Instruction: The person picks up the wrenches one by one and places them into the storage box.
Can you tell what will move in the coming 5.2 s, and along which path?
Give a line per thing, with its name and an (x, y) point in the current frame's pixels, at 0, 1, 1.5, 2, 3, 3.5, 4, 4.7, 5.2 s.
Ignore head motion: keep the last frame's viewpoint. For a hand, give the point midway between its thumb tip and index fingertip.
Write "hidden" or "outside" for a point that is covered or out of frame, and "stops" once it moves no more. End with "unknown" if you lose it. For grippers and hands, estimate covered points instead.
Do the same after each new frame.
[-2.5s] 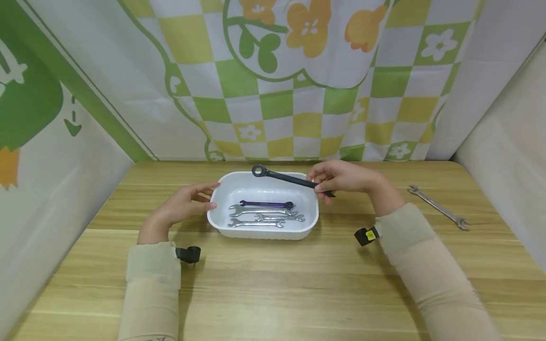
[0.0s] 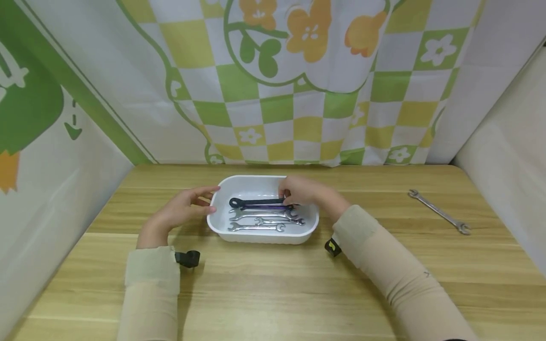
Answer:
right hand: (276, 203) (275, 201) (296, 192) (331, 192) (400, 186) (426, 188) (427, 194) (433, 211) (433, 217)

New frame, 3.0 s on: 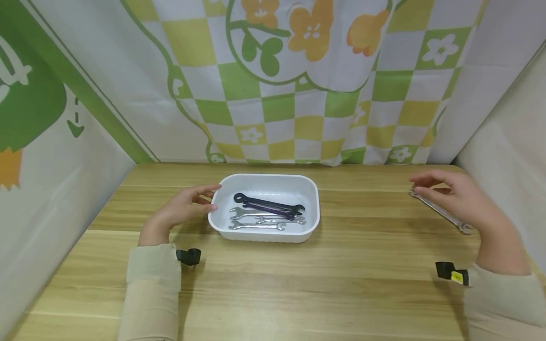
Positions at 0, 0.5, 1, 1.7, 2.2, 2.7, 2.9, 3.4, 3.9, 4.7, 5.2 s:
silver open-ended wrench: (440, 211) (440, 211) (440, 211) (440, 211) (438, 211) (436, 213) (435, 215) (433, 217) (431, 218) (429, 215) (423, 211)
right hand: (401, 186) (427, 188) (428, 194) (434, 210) (434, 216) (432, 218) (431, 220) (432, 224) (432, 225) (425, 225) (420, 220)

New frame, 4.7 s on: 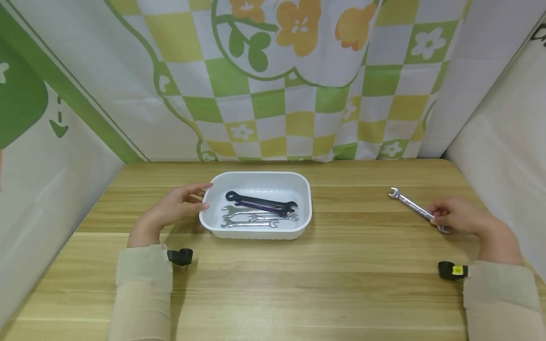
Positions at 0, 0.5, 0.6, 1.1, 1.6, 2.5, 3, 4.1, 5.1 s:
silver open-ended wrench: (419, 209) (413, 206) (411, 205) (395, 203) (376, 205) (339, 196) (313, 189) (263, 186) (263, 195)
right hand: (417, 219) (411, 214) (409, 213) (395, 211) (375, 210) (341, 201) (317, 195) (269, 189) (271, 195)

